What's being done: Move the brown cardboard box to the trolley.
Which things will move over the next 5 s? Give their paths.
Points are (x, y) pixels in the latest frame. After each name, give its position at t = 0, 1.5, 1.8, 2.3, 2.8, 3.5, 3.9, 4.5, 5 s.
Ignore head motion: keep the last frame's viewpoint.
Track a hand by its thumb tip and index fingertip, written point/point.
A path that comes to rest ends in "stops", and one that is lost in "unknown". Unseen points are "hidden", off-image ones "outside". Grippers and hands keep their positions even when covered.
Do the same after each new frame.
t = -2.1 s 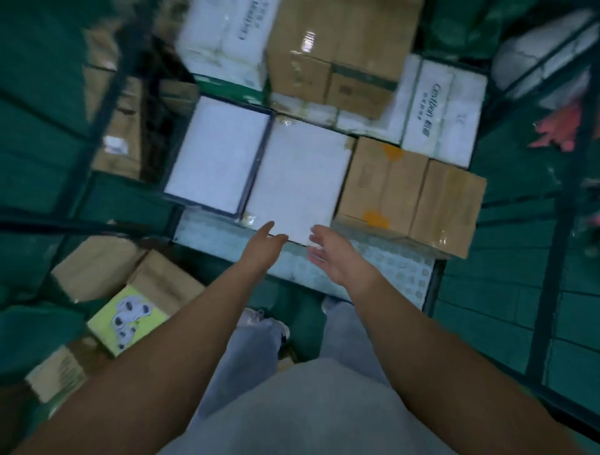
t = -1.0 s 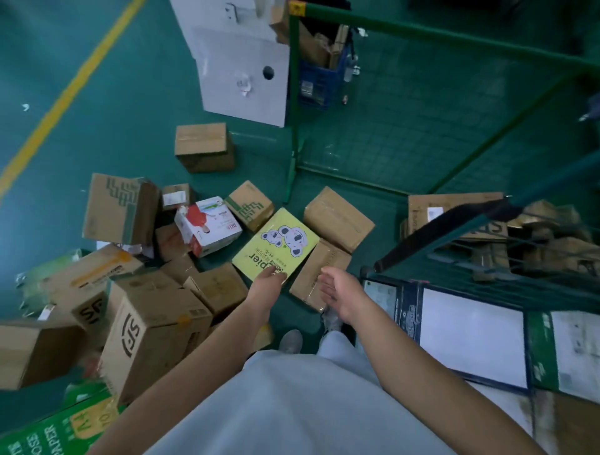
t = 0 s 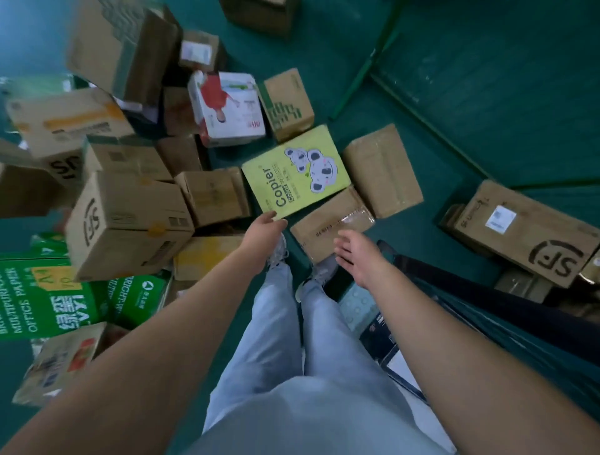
brown cardboard box with green stamp: (210, 196) (210, 196) (210, 196) (210, 196) (205, 197) (218, 188) (244, 198) (275, 312) outside
left hand: (283, 222)/(273, 213) (298, 222)/(293, 214) (264, 201)/(256, 195) (205, 212)/(206, 222) (201, 212)/(206, 216) (204, 197)/(211, 218) (190, 199)/(188, 220) (239, 248)/(218, 231) outside/(375, 417)
right hand: (340, 236)/(334, 236) (311, 229)/(308, 230) (273, 199)/(271, 201) (207, 190)/(207, 190) (189, 187)/(186, 171) (211, 163)/(211, 149) (265, 161)/(276, 144) (323, 314)/(350, 287) outside

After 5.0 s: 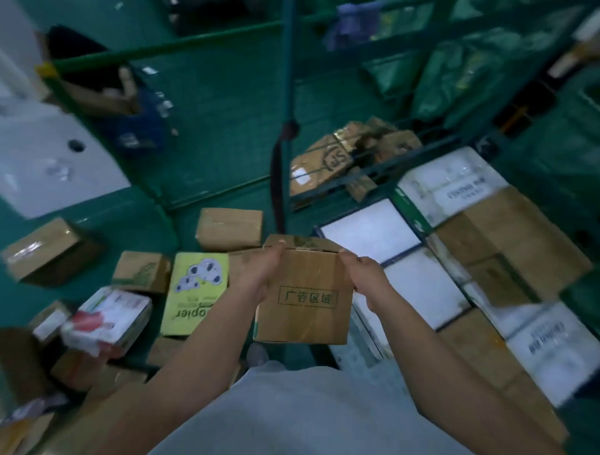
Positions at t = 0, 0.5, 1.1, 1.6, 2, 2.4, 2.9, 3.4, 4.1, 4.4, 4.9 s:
brown cardboard box with green stamp: (304, 291) (475, 347) (581, 381) (590, 345) (585, 335) (594, 324) (593, 323) (589, 329) (589, 329) (589, 329) hidden
left hand: (288, 234)/(281, 255) (514, 300)/(455, 291) outside/(570, 335) (571, 336)/(559, 331) (549, 333)/(566, 318) (554, 319)/(577, 305) (552, 317)/(576, 305) (550, 332)/(552, 313) (443, 308)/(420, 292) (348, 303)/(338, 294) (200, 309)/(192, 300)
right hand: (342, 246)/(342, 265) (571, 352)/(546, 369) outside outside (589, 370)/(599, 368) (599, 348)/outside outside (583, 340)/(582, 355) (485, 310)/(468, 311) (380, 300)/(372, 304) (235, 299)/(236, 302)

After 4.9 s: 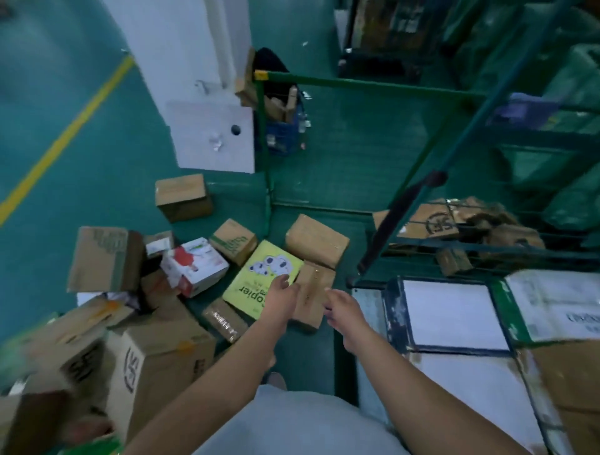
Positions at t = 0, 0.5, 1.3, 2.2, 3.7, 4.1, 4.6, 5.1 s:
brown postal box with green pattern and torn label: hidden (111, 356) (111, 356) (111, 356) (111, 356) (111, 356) (136, 353) (144, 354)
brown SF box with orange tape patches: (159, 373) (159, 373) (159, 373) (159, 373) (200, 326) (263, 289) stops
left hand: (296, 285)/(289, 276) (187, 321)/(178, 321) (156, 361)/(151, 375) outside (117, 329)/(127, 333) (128, 359)/(135, 362) (141, 383)/(140, 399) (106, 380)/(105, 400)
right hand: (326, 291)/(322, 295) (214, 299)/(215, 306) (161, 322)/(166, 328) outside (138, 308)/(143, 301) (135, 327)/(138, 324) (165, 329)/(168, 316) (143, 322)/(156, 311)

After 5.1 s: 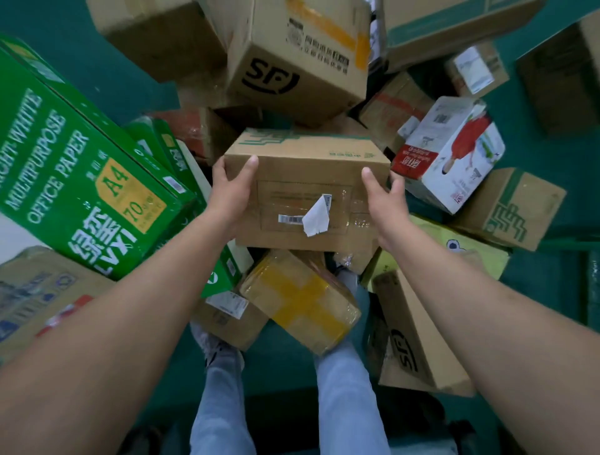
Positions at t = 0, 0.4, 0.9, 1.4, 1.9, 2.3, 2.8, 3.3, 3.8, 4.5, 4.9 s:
brown postal box with green pattern and torn label: (307, 190) (293, 281) hidden hidden hidden hidden hidden outside outside outside outside
left hand: (254, 152)/(228, 155) (181, 209)/(167, 185) unknown
right hand: (367, 166)/(385, 170) (412, 305)/(448, 279) unknown

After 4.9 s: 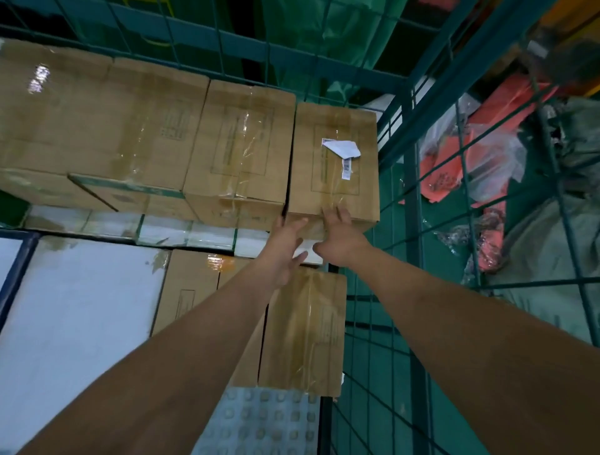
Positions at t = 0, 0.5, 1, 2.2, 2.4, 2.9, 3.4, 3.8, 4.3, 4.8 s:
brown postal box with green pattern and torn label: (335, 169) (325, 201) stops
left hand: (310, 219)/(287, 216) (200, 317)/(191, 306) outside unknown
right hand: (320, 248)/(325, 203) (218, 342)/(235, 294) outside unknown

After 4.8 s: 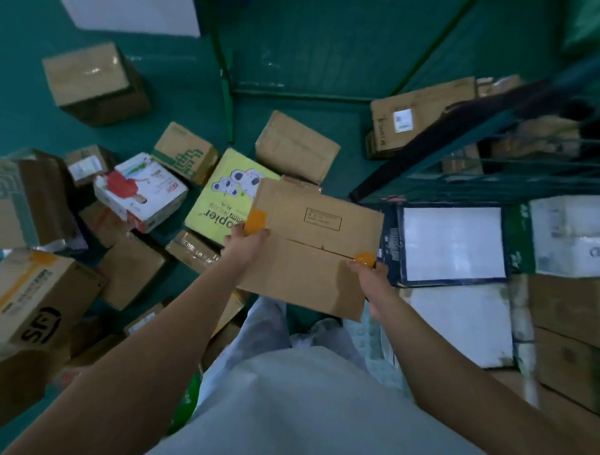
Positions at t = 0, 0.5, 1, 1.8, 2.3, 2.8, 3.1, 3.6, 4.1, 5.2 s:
brown SF box with orange tape patches: (311, 248) (420, 301) (462, 305) (501, 237) (498, 236) (512, 234) (506, 240) stops
left hand: (267, 225)/(242, 222) (429, 287)/(401, 271) (494, 283)/(456, 268) (490, 232)/(485, 238) (493, 226)/(473, 228) (496, 236)/(480, 238) (475, 289)/(456, 287) (416, 350)/(419, 362) (294, 340)/(305, 346) (229, 197)/(234, 191)
right hand: (345, 258)/(369, 262) (507, 358)/(509, 358) (552, 352)/(550, 356) (551, 277)/(567, 287) (535, 271)/(547, 283) (509, 276)/(515, 290) (504, 318)/(503, 326) (461, 376)/(447, 360) (358, 347)/(352, 355) (294, 204)/(292, 205)

